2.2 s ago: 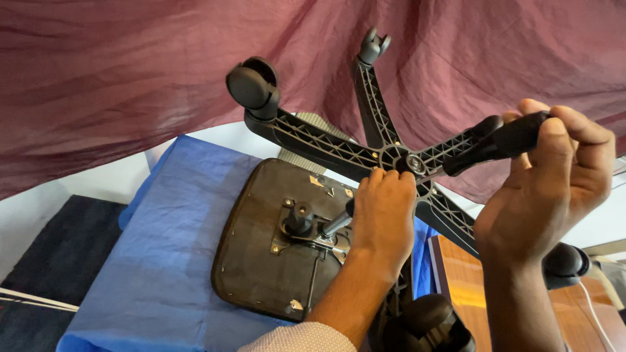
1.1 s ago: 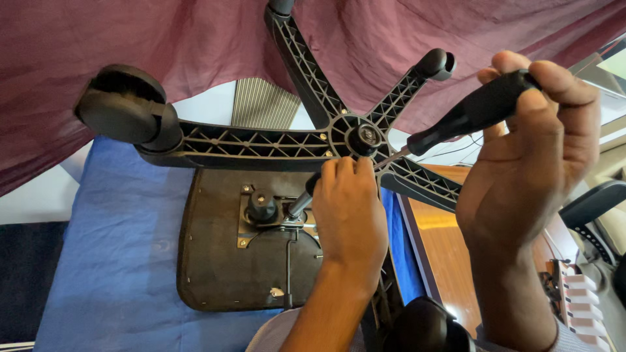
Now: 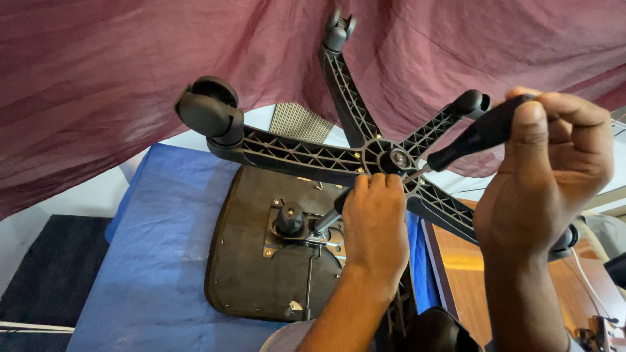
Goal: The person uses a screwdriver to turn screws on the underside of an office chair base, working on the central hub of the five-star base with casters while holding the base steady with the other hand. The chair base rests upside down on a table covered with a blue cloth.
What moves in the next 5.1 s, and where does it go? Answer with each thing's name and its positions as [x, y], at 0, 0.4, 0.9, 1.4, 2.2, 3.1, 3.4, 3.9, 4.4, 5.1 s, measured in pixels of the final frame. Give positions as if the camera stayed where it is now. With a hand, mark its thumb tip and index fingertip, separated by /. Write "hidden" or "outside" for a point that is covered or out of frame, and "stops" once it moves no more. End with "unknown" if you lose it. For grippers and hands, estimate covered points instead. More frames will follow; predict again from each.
left hand: [393, 202]/[396, 195] [392, 206]/[398, 198] [389, 200]/[396, 179] [392, 202]/[396, 194] [390, 201]/[396, 194] [391, 202]/[398, 198] [392, 201]/[398, 194] [391, 201]/[401, 190] stops
right hand: [550, 116]/[555, 104] [549, 117]/[546, 120] [529, 104]/[546, 104] [546, 106]/[551, 104] [550, 112]/[549, 108] [558, 115]/[558, 101] [564, 115]/[560, 102] [532, 116]/[535, 105] [553, 111]/[552, 102] [552, 104]/[562, 99]

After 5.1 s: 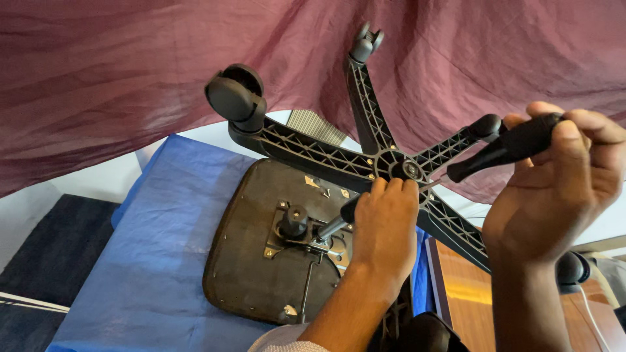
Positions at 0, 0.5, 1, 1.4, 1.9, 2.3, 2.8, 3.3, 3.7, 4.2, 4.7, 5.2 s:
black-handled screwdriver: [488, 155] [489, 155] [487, 157] [490, 155] [491, 162] [456, 176] stops
left hand: [401, 213]/[411, 201] [402, 214]/[412, 200] [402, 210]/[412, 197] [400, 210]/[412, 199] [403, 222]/[414, 213] [402, 224]/[411, 206] [460, 197]/[460, 166] [449, 186]/[451, 173] [455, 195]/[449, 180] [450, 194]/[427, 186] [457, 197]/[434, 189] [452, 197]/[432, 192]
right hand: [566, 126]/[575, 123] [562, 136]/[576, 125] [566, 147]/[575, 133] [561, 142]/[565, 130] [564, 140]/[574, 123] [516, 158]/[516, 142] [503, 162]/[505, 155] [480, 160]/[503, 153] [509, 160]/[518, 141] [504, 171]/[511, 162] [496, 160]/[517, 144] [495, 160]/[510, 155]

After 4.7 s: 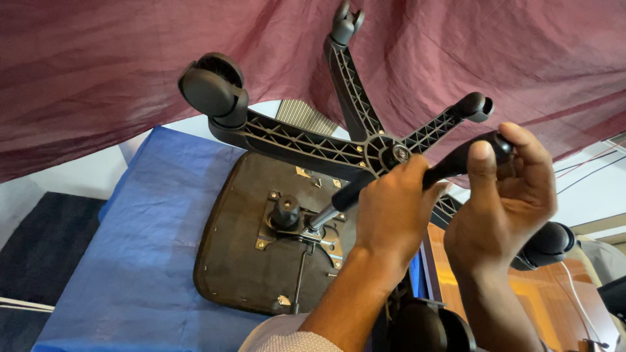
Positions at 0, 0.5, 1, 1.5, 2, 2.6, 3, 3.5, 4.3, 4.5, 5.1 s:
black-handled screwdriver: [448, 167] [445, 166] [448, 168] [455, 168] [449, 160] [456, 164] [455, 165] [455, 158] [448, 145] [443, 143] [462, 150]
left hand: [446, 185]/[423, 177] [441, 185]/[421, 180] [439, 183]/[436, 167] [448, 189]/[437, 173] [438, 193]/[419, 180] [398, 198]/[416, 177] [403, 198]/[423, 186] [401, 193]/[420, 180] [398, 185]/[407, 170] [402, 187]/[407, 169] [403, 188]/[403, 180]
right hand: [484, 146]/[506, 130] [483, 147]/[499, 141] [496, 151]/[509, 140] [504, 147]/[514, 134] [504, 137]/[508, 122] [515, 147]/[526, 130] [513, 144]/[516, 134] [501, 127]/[518, 121] [494, 117]/[496, 114] [480, 117]/[489, 105] [509, 129]/[522, 113]

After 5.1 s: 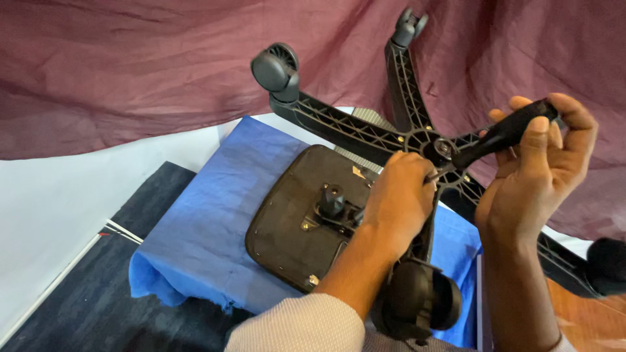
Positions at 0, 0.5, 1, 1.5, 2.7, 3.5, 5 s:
black-handled screwdriver: [486, 144] [492, 153] [484, 154] [475, 153] [473, 158] [471, 151] [459, 155]
right hand: [537, 122]/[554, 106] [543, 135]/[568, 117] [536, 135]/[555, 120] [523, 126]/[548, 111] [531, 137]/[549, 124] [531, 122]/[533, 114] [507, 112]/[525, 112]

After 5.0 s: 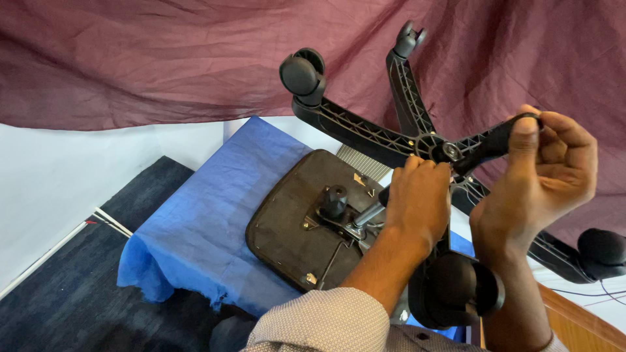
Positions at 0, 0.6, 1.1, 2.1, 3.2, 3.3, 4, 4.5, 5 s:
black-handled screwdriver: [483, 152] [493, 152] [491, 154] [495, 151] [493, 149] [493, 149] [478, 140] [477, 146] [478, 148]
left hand: [448, 185]/[444, 180] [446, 192]/[443, 180] [447, 184]/[448, 177] [439, 197]/[447, 180] [433, 188]/[440, 183] [433, 193]/[441, 186] [426, 192]/[436, 185] [434, 194]/[439, 181] [426, 183]/[437, 178]
right hand: [531, 114]/[548, 114] [552, 137]/[554, 129] [538, 122]/[549, 115] [542, 125]/[554, 119] [530, 114]/[559, 121] [541, 116]/[562, 115] [534, 118]/[541, 107] [534, 133]/[542, 121] [535, 134]/[542, 122]

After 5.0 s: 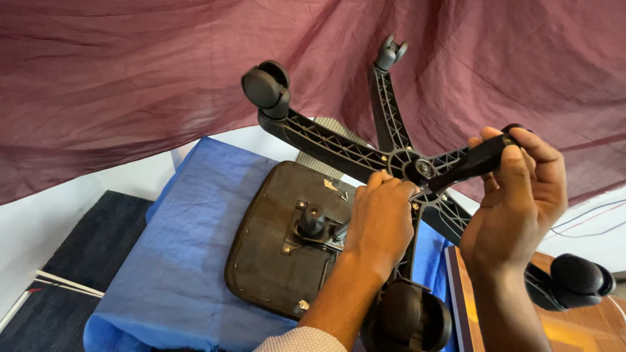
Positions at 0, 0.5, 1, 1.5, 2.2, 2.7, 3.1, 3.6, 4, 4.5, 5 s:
black-handled screwdriver: [457, 172] [453, 170] [456, 169] [465, 174] [460, 176] [466, 175] [466, 178] [463, 174] [470, 176] stops
left hand: [405, 199]/[415, 191] [403, 201]/[416, 189] [440, 304]/[454, 299] [436, 279]/[442, 263] [501, 273]/[501, 240] [585, 285]/[582, 233] [613, 307]/[612, 244] unknown
right hand: [512, 159]/[517, 144] [510, 138]/[516, 128] [512, 137]/[517, 124] [517, 152]/[527, 144] [500, 159]/[518, 150] [508, 153]/[520, 148] [509, 156]/[523, 151] [502, 152]/[518, 147] [513, 152]/[531, 146] [493, 167]/[514, 160] [518, 172]/[529, 158]

